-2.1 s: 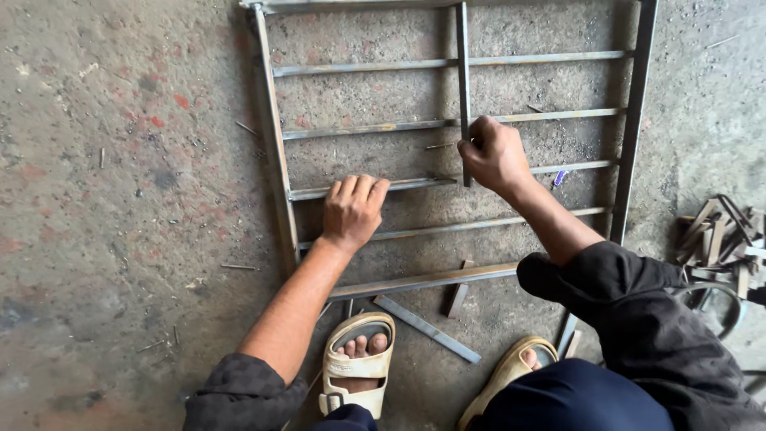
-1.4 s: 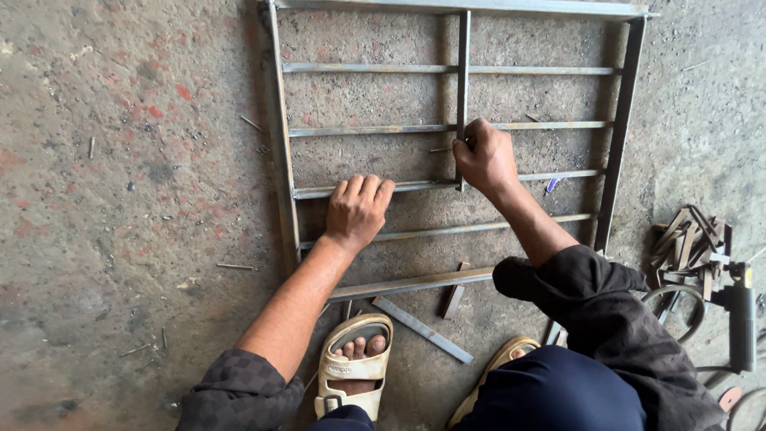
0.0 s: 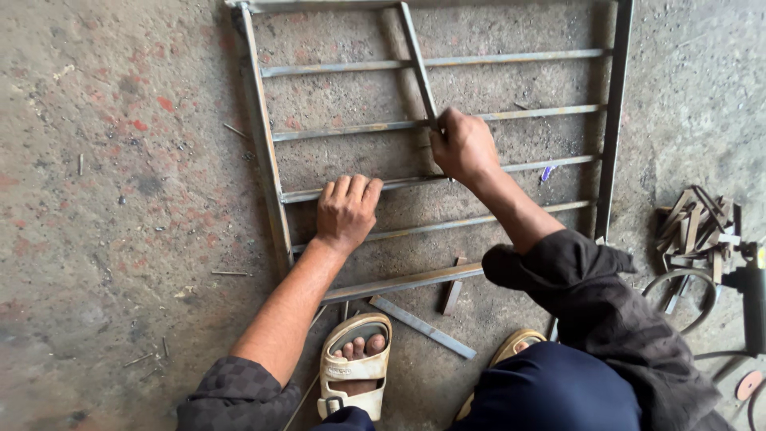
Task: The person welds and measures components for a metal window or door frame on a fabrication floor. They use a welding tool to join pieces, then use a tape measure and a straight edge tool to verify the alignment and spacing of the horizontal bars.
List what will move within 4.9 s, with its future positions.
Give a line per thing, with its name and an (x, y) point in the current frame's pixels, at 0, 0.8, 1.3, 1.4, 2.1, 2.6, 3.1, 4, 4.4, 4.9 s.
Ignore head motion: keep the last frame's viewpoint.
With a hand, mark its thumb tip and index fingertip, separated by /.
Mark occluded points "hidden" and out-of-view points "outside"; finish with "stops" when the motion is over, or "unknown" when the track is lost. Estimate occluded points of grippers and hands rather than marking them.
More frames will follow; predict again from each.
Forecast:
grey flat steel bar: (426, 92) (446, 89) (443, 92) (444, 88) (443, 94) (455, 93) (448, 101) (471, 235) (497, 233) (474, 237)
left hand: (362, 187)/(374, 182) (360, 184)/(370, 181) (360, 187)/(370, 183) (361, 187)/(370, 183) (360, 185)/(371, 180) (362, 186)/(371, 181) (360, 184)/(370, 180) (371, 186)/(373, 181) (381, 153)/(364, 132) (379, 135)/(348, 104)
right hand: (437, 132)/(441, 130) (448, 131)/(453, 130) (444, 132)/(451, 131) (444, 131)/(451, 130) (441, 126)/(451, 127) (454, 124)/(458, 130) (456, 133)/(459, 140) (484, 262)/(486, 256) (508, 261)/(503, 261) (493, 268)/(493, 257)

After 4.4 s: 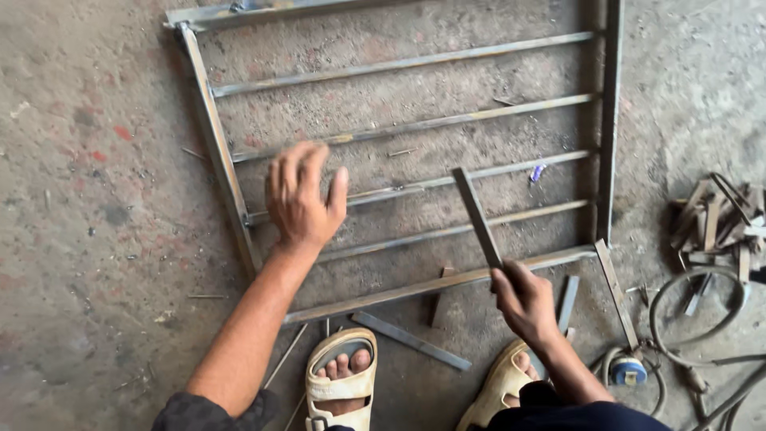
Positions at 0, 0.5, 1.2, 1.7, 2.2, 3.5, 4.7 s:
grey flat steel bar: (486, 239) (461, 235) (424, 121) (400, 103) (396, 101) (470, 89) (393, 97)
left hand: (349, 169)/(330, 148) (347, 149)/(312, 120) (347, 151)/(314, 122) (353, 151)/(320, 122) (353, 151)/(321, 123) (380, 143)/(359, 118) (388, 38)/(368, 47)
right hand: (497, 269)/(493, 269) (485, 275)/(485, 263) (439, 170)/(448, 179) (411, 130)/(424, 132) (409, 128)/(419, 131) (426, 157)/(446, 153) (403, 196)/(409, 183)

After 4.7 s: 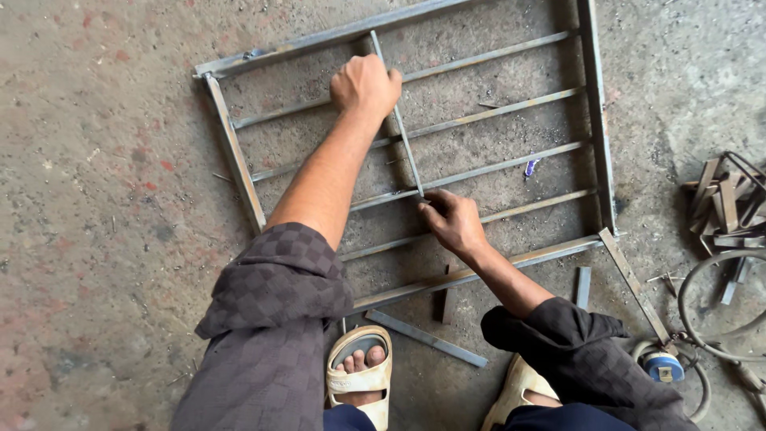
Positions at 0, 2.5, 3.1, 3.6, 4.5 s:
grey flat steel bar: (397, 115) (413, 77) stops
blue-grey flat steel bar: (583, 291) (583, 291) (583, 291) (596, 289) (488, 262)
blue and white tape measure: (662, 368) (709, 359) (472, 271) (388, 219) (447, 259)
rusty U-shaped metal piece: hidden hidden (528, 286) (501, 297) (450, 317)
left hand: (392, 72)/(376, 83) (403, 128)/(367, 120) (536, 261)/(531, 258) (448, 206)/(445, 213) (502, 229)/(482, 240)
right hand: (423, 205)/(427, 194) (725, 356)/(763, 375) (540, 311)/(561, 291) (592, 290)/(606, 293) (484, 301)/(490, 297)

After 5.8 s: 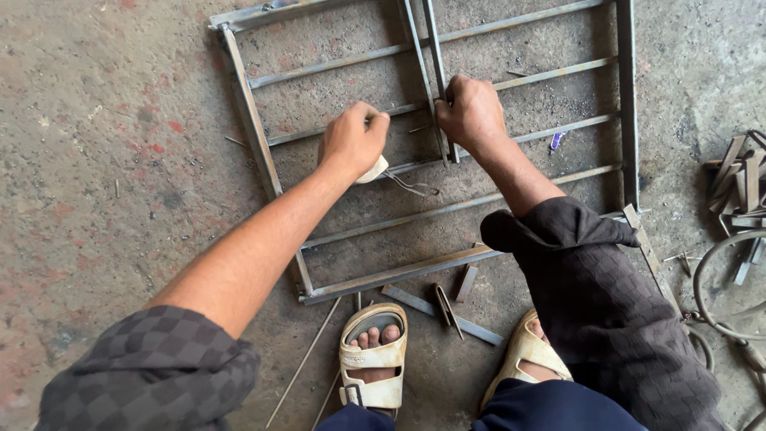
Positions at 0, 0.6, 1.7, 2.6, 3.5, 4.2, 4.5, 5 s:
grey flat steel bar: (424, 77) (422, 82) (378, 248) (389, 267) (382, 273) (390, 276) (389, 270) (389, 267)
blue-grey flat steel bar: (439, 74) (439, 82) (430, 80) (426, 83) (429, 89) (435, 84) (431, 77) (429, 77)
blue and white tape measure: (369, 166) (416, 127) (357, 288) (363, 305) hidden hidden hidden hidden
left hand: (385, 114)/(378, 118) (435, 88)/(416, 95) (380, 258)/(367, 260) (389, 282)/(376, 278) (399, 279)/(383, 272) (403, 268)/(381, 260) (409, 268)/(385, 256) (403, 264)/(385, 256)
right hand: (442, 102)/(451, 101) (442, 95)/(446, 96) (429, 94)/(436, 103) (423, 95)/(432, 102) (422, 97)/(427, 102) (424, 99)/(434, 102) (415, 109)/(441, 107) (446, 133)/(459, 132)

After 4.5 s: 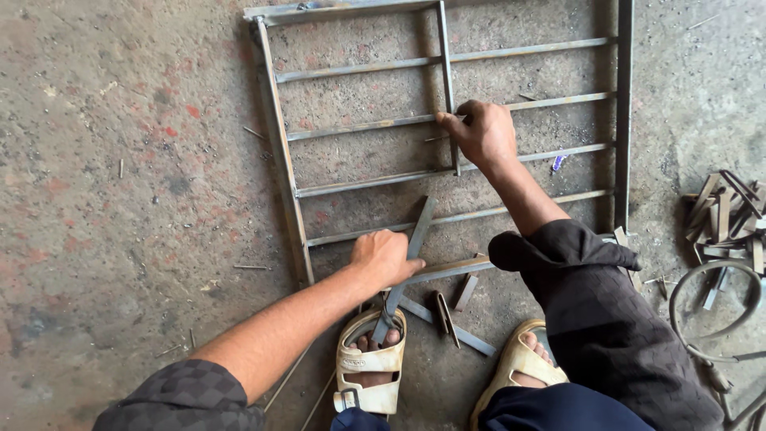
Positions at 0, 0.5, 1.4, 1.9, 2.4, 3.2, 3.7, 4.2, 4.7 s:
grey flat steel bar: (403, 269) (401, 267) (183, 254) (185, 229) stops
blue-grey flat steel bar: (449, 89) (447, 89) (447, 89) (447, 89) (443, 97) (437, 102) (438, 109) stops
blue and white tape measure: hidden hidden (177, 277) (402, 149) (424, 122) hidden hidden (407, 166) hidden
left hand: (422, 268)/(397, 256) (415, 265)/(395, 257) (200, 230)/(180, 240) (432, 115)/(416, 116) (458, 88)/(431, 96) (452, 90)/(437, 100) (451, 91)/(436, 102) (439, 119)/(415, 137) (411, 192)/(398, 184)
right hand: (440, 116)/(461, 117) (468, 141)/(476, 141) (495, 219)/(495, 211) (488, 194)/(490, 183) (462, 182)/(465, 170) (459, 189)/(467, 184) stops

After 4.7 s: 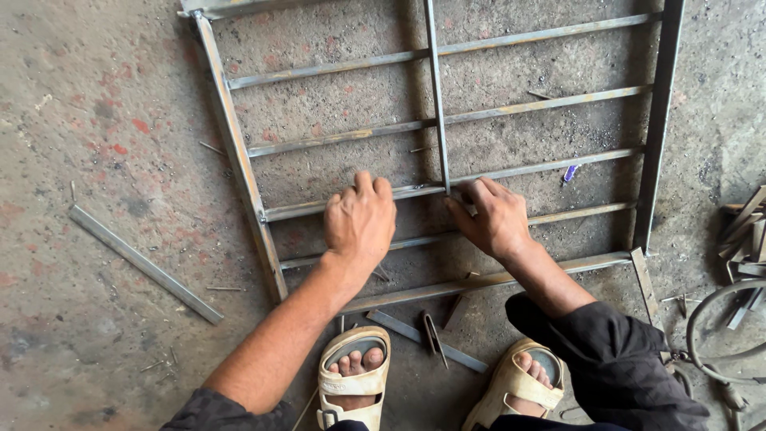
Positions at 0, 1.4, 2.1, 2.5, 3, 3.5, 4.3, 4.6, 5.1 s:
blue-grey flat steel bar: (438, 93) hidden (438, 75) (438, 75) (438, 75) (424, 81) (381, 90) (433, 86) (424, 84)
flat steel bar with rusty tip: (427, 341) outside (543, 375) (500, 124) (447, 92) (436, 103) (437, 115) (473, 250) (422, 303)
blue and white tape measure: hidden hidden hidden (339, 129) (381, 137) (410, 136) (360, 140) (412, 135) (405, 130)
left hand: (392, 205)/(377, 197) (574, 180)/(568, 152) (378, 107)/(362, 89) (373, 97)/(353, 82) (411, 99)/(391, 102) (430, 95)/(410, 94) (376, 101)/(362, 106) (433, 98)/(415, 97) (426, 90)/(408, 84)
right hand: (449, 200)/(460, 192) outside/(568, 421) (571, 401)/(568, 386) (495, 145)/(507, 141) (448, 118)/(456, 119) (435, 128)/(445, 133) (436, 137)/(448, 148) (472, 265)/(479, 267) (428, 325)/(442, 325)

